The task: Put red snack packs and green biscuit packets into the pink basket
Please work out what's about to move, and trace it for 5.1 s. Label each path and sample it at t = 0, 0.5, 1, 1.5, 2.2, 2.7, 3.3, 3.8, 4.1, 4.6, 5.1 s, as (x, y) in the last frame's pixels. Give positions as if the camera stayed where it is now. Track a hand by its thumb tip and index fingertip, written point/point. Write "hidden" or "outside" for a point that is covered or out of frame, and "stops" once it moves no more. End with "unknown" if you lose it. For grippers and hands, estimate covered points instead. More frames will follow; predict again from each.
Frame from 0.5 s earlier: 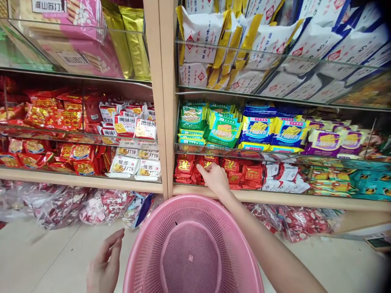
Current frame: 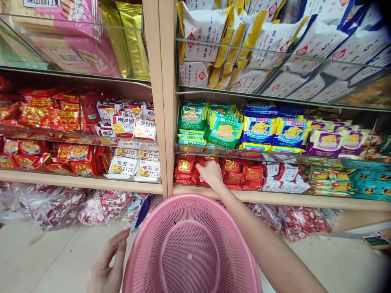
red snack pack with gold lettering: (207, 165) (211, 181) (204, 265) (191, 260) (192, 229) (191, 232) stops
red snack pack with gold lettering: (185, 166) (185, 166) (185, 166) (185, 166) (185, 166) (185, 166) (185, 166) (185, 166) (187, 166) (190, 172) (196, 202)
left hand: (126, 244)/(128, 236) (136, 243)/(140, 233) (190, 279)/(213, 241) (186, 279)/(196, 255) (188, 239)/(191, 222) (188, 185)/(190, 177) (184, 171)/(192, 161) (186, 170)/(194, 161) (187, 169)/(193, 160) (187, 171)/(194, 160) (192, 209)/(199, 192)
right hand: (198, 164)/(200, 171) (211, 180)/(216, 189) (203, 259)/(204, 264) (211, 255)/(210, 248) (248, 279)/(237, 264) (249, 274)/(240, 268) (259, 271)/(256, 259) unknown

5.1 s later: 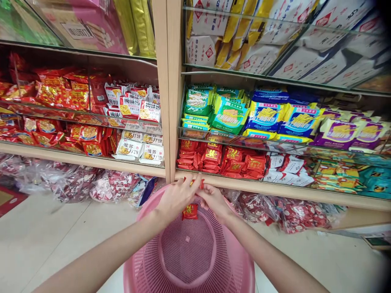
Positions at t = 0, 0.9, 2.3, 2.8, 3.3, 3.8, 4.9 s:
red snack pack with gold lettering: (195, 185) (190, 206) (194, 210) stops
red snack pack with gold lettering: (188, 148) (188, 148) hidden hidden (189, 152) (193, 155) (194, 211)
left hand: (191, 190)/(199, 175) (190, 215)/(189, 211) (190, 152)/(194, 139) (190, 153)/(192, 140) (190, 155)/(191, 150) (191, 153)/(195, 150) (196, 213)/(196, 205)
right hand: (195, 189)/(198, 191) (191, 207)/(197, 209) (202, 216)/(204, 212) (202, 216)/(203, 213) (201, 217)/(203, 216) (204, 217)/(203, 216) (198, 204)/(197, 204)

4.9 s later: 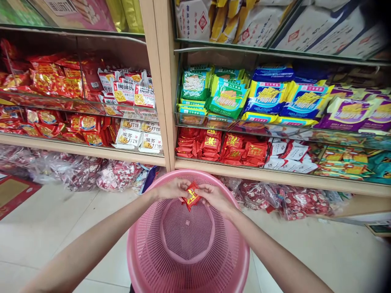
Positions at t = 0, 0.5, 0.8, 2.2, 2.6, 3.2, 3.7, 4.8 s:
red snack pack with gold lettering: (189, 134) (189, 134) (189, 134) (189, 134) (189, 134) (189, 135) (191, 137) (196, 183)
left hand: (193, 197)/(194, 191) (190, 186)/(185, 187) (188, 188)/(186, 188) (188, 184)/(188, 193) (188, 185)/(186, 192) (198, 141)/(200, 143) (200, 142)/(201, 145) (187, 177)/(184, 182)
right hand: (195, 189)/(195, 190) (200, 188)/(200, 193) (201, 189)/(201, 194) (199, 186)/(198, 195) (195, 185)/(195, 193) (205, 206)/(207, 196) (207, 202)/(207, 194) (207, 179)/(204, 187)

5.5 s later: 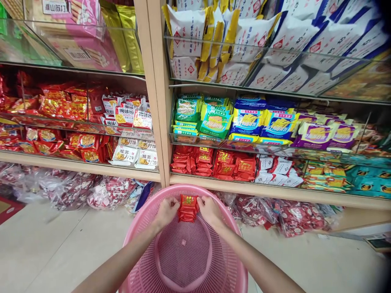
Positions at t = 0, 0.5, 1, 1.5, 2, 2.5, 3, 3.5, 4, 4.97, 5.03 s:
red snack pack with gold lettering: (205, 155) (205, 155) (205, 155) (205, 155) (205, 155) (203, 154) (204, 154) (192, 197) (192, 203) (190, 197) (190, 197)
left hand: (180, 204)/(178, 208) (184, 198)/(188, 206) (202, 162)/(204, 161) (210, 152)/(213, 154) (211, 152)/(211, 155) (208, 153)/(209, 153) (203, 149)/(207, 153) (198, 198)/(195, 202) (191, 201)/(188, 204) (188, 199)/(185, 196) (188, 199)/(185, 196)
right hand: (199, 198)/(199, 207) (196, 201)/(192, 206) (203, 205)/(199, 209) (207, 208)/(201, 212) (206, 209)/(201, 213) (204, 209)/(199, 214) (203, 211)/(198, 216) (214, 202)/(199, 208) (197, 200)/(197, 207) (194, 196)/(196, 197) (194, 196)/(196, 198)

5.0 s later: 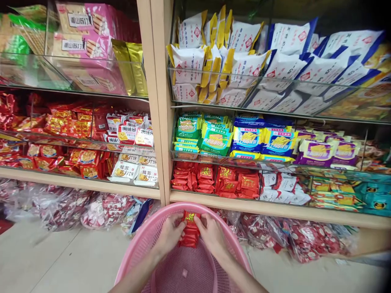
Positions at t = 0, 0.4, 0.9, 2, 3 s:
red snack pack with gold lettering: hidden hidden hidden (190, 170) (193, 220)
left hand: (190, 221)/(186, 217) (189, 225)/(185, 219) (180, 226)/(179, 222) (176, 228)/(177, 224) (191, 212)/(187, 217)
right hand: (197, 217)/(198, 219) (200, 191)/(200, 190) (186, 166)/(184, 171) (183, 165)/(186, 169) (200, 218)/(203, 222)

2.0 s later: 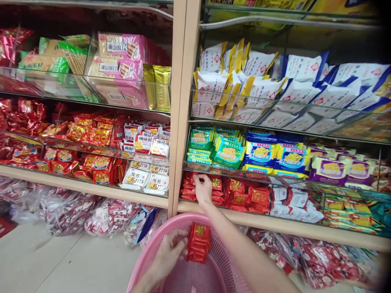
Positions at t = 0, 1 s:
red snack pack with gold lettering: (201, 180) (204, 233)
left hand: (187, 240)/(187, 236) (202, 224)/(198, 229)
right hand: (194, 175)/(196, 178) (212, 230)/(214, 235)

